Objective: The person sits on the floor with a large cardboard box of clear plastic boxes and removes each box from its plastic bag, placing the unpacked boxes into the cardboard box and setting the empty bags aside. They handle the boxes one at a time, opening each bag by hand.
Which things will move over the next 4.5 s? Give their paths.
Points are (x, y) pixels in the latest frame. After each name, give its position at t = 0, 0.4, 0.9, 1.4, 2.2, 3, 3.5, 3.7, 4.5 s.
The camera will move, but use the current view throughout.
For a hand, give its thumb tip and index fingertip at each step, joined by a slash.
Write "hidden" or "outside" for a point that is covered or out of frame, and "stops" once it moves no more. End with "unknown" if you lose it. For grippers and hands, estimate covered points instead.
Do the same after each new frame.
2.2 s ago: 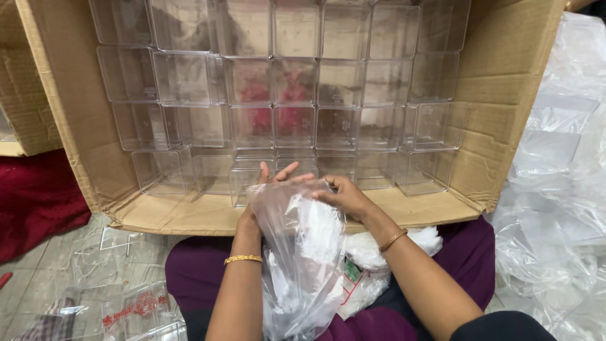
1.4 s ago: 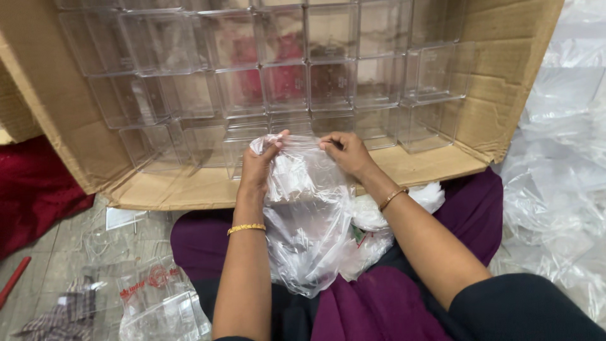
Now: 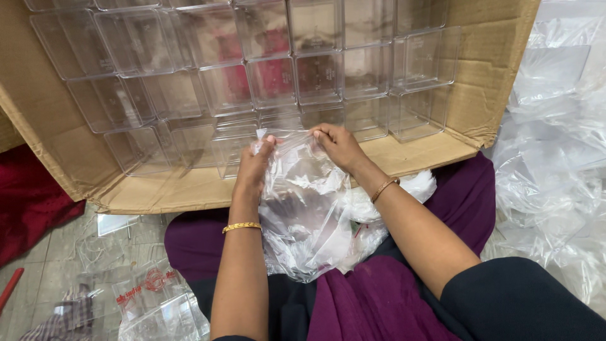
clear plastic box: (282, 138) (282, 138) (282, 138) (282, 138) (291, 148) (300, 180) (299, 198) (304, 212) (313, 196)
clear plastic bag: (301, 194) (302, 195) (301, 187) (307, 171) (307, 171) (300, 176) (299, 191) (304, 203) (312, 187)
thin bunch of clear plastic bags: (303, 237) (302, 237) (304, 230) (298, 223) (300, 224) (319, 236) (309, 247) (300, 241) (316, 234)
left hand: (274, 137)/(281, 140) (276, 141)/(280, 134) (281, 141)/(284, 140) (282, 147)/(274, 159) (277, 129)/(279, 127) (282, 127)/(291, 142) (278, 127)/(288, 140) (280, 128)/(287, 140) (289, 131)/(293, 135)
right hand: (316, 132)/(311, 133) (316, 135)/(313, 133) (320, 123)/(316, 125) (346, 109)/(342, 120) (332, 116)/(325, 108) (313, 132)/(296, 146) (308, 151)/(287, 164) (303, 165)/(279, 176) (318, 138)/(300, 141)

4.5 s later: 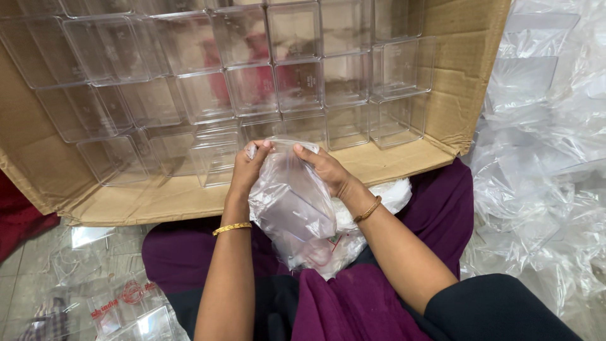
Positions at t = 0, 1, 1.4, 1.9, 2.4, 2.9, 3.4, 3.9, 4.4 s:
clear plastic box: (294, 204) (294, 173) (329, 124) (322, 136) (321, 136) (320, 135) (326, 138) stops
clear plastic bag: (294, 194) (293, 163) (340, 110) (330, 123) stops
thin bunch of clear plastic bags: (298, 242) (288, 225) (286, 205) (287, 201) stops
left hand: (271, 138)/(275, 141) (270, 147)/(274, 146) (257, 135)/(271, 136) (262, 134)/(269, 136) (251, 134)/(261, 133) (251, 135)/(263, 135) (252, 135)/(264, 136) (258, 140)/(264, 135) (263, 139)/(267, 132)
right hand: (298, 146)/(281, 149) (321, 128)/(299, 131) (359, 101)/(346, 93) (337, 115)/(340, 107) (341, 113)/(338, 104) (338, 119)/(336, 108) (322, 133)/(330, 114) (326, 133)/(335, 113) (327, 133)/(335, 117)

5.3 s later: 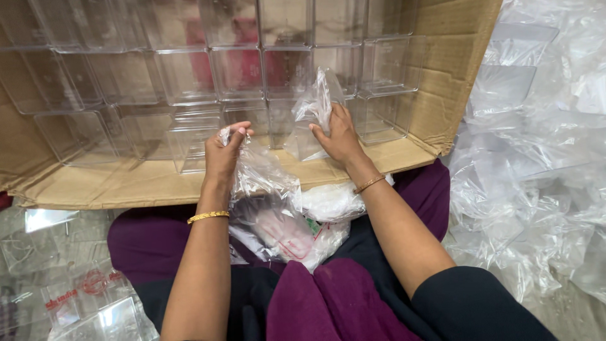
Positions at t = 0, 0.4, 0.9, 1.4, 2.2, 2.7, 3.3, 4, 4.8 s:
clear plastic bag: hidden hidden hidden hidden hidden hidden hidden (263, 171) (220, 179)
thin bunch of clear plastic bags: (262, 180) (263, 181) (263, 179) (262, 179) (261, 182) (259, 184) (262, 184) (260, 201) (234, 204)
left hand: (245, 128)/(248, 122) (242, 125)/(246, 121) (241, 124)/(245, 118) (243, 127)/(247, 120) (255, 136)/(260, 133) (254, 137)/(255, 130) (256, 135)/(257, 136) (227, 126)/(240, 131) (179, 143)/(173, 153)
right hand: (312, 127)/(318, 112) (312, 127)/(317, 109) (311, 127)/(319, 110) (310, 126)/(318, 104) (262, 148)/(264, 117) (254, 158)/(261, 126) (260, 149)/(258, 124) (276, 140)/(277, 149) (237, 139)/(221, 116)

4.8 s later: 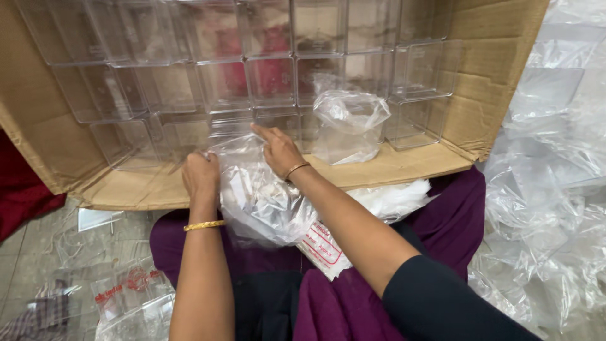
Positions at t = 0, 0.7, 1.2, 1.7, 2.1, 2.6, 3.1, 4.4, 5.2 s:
clear plastic box: (233, 147) (284, 165) (289, 166) (261, 185) (257, 162) (306, 137) (287, 152) stops
clear plastic box: (417, 123) (417, 123) (417, 123) (417, 123) (417, 123) (417, 123) (417, 123) hidden (444, 140)
clear plastic bag: (254, 185) (283, 176) (285, 165) (252, 166) (254, 130) (305, 112) (292, 154) stops
thin bunch of clear plastic bags: (263, 208) (288, 205) (288, 197) (248, 185) (245, 107) (272, 48) (313, 53) (451, 90) (435, 117)
left hand: (212, 149)/(207, 158) (253, 130)/(258, 141) (242, 127)/(253, 136) (252, 75)/(244, 84) (283, 40)/(266, 44) (296, 29)/(292, 32) (337, 33)/(359, 45) (388, 80)/(374, 91) (369, 66)/(373, 72)
right hand: (267, 145)/(253, 123) (307, 123)/(298, 129) (311, 114)/(310, 114) (275, 144)/(252, 140) (277, 143)/(263, 130) (320, 100)/(315, 109) (341, 76)/(334, 76) (505, 75)/(495, 74) (427, 87)/(419, 85)

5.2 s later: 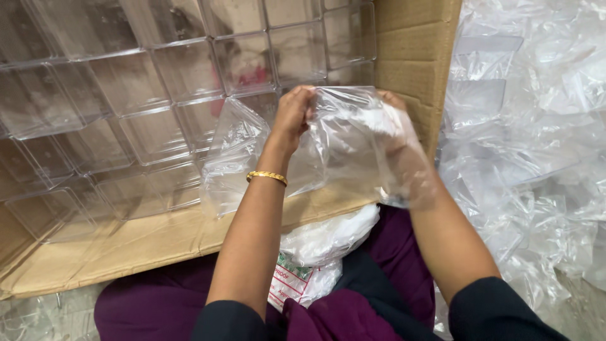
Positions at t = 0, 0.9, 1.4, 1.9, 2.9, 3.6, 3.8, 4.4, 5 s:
clear plastic box: (393, 156) (224, 206) (228, 195) (226, 195) (226, 195) (226, 195) (226, 195) hidden hidden
thin bunch of clear plastic bags: (369, 147) (230, 176) (234, 157) (236, 116) stops
stack of folded plastic bags: (329, 237) (329, 237) (329, 237) (321, 242) (341, 222) (328, 240) (333, 245) (341, 266) (341, 266)
bunch of translucent plastic bags: hidden hidden hidden hidden (338, 193) (352, 158) (343, 132) (252, 111) (258, 175)
left hand: (310, 90)/(315, 95) (230, 81)/(232, 82) (270, 144)/(264, 129) (265, 148)/(260, 148) (329, 173)/(325, 168) (320, 123)/(323, 129) (294, 61)/(305, 72) (186, 128)/(191, 109) (189, 214)/(191, 195)
right hand: (374, 101)/(366, 100) (247, 164)/(233, 156) (318, 167)/(309, 148) (341, 241)/(334, 232) (343, 163)/(345, 157) (326, 234)/(323, 219) (327, 235)/(331, 223) (317, 106)/(306, 105) (308, 146)/(326, 133)

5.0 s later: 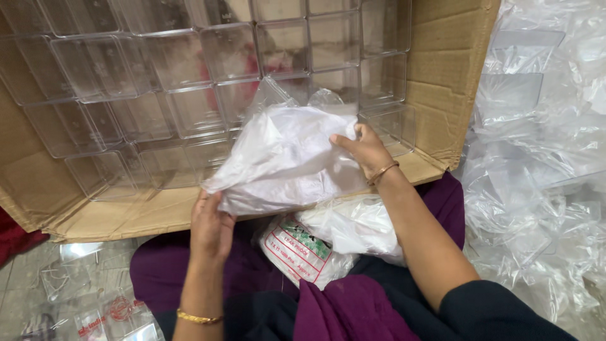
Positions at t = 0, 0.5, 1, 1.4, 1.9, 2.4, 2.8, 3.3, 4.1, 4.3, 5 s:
clear plastic box: (388, 131) (388, 131) (388, 131) (388, 131) (388, 131) (388, 131) (383, 136) (380, 138) (332, 156) (331, 149) (331, 149)
bunch of translucent plastic bags: (284, 159) (271, 153) (294, 149) (291, 149) (292, 163) (281, 173) (277, 170) (280, 170) (245, 142) (264, 147) (280, 159)
clear plastic bag: hidden hidden hidden (352, 121) (349, 152) (387, 156) (380, 163) (398, 172) (328, 138) stops
left hand: (219, 188)/(221, 171) (343, 129)/(338, 87) (344, 86)/(327, 92) (350, 74)/(352, 76) (361, 90)/(372, 109) (357, 137)/(347, 140) (354, 141)/(352, 140) (372, 166)/(379, 155) (233, 41)/(258, 28) (248, 41)/(282, 47) (257, 55)/(268, 79)
right hand: (334, 136)/(351, 126) (331, 130)/(329, 126) (371, 123)/(372, 119) (379, 104)/(371, 103) (411, 82)/(403, 81) (443, 107)/(437, 109) (414, 138)/(396, 114) (421, 122)/(385, 101) (330, 131)/(327, 129) (322, 87)/(318, 39) (322, 69)/(317, 84)

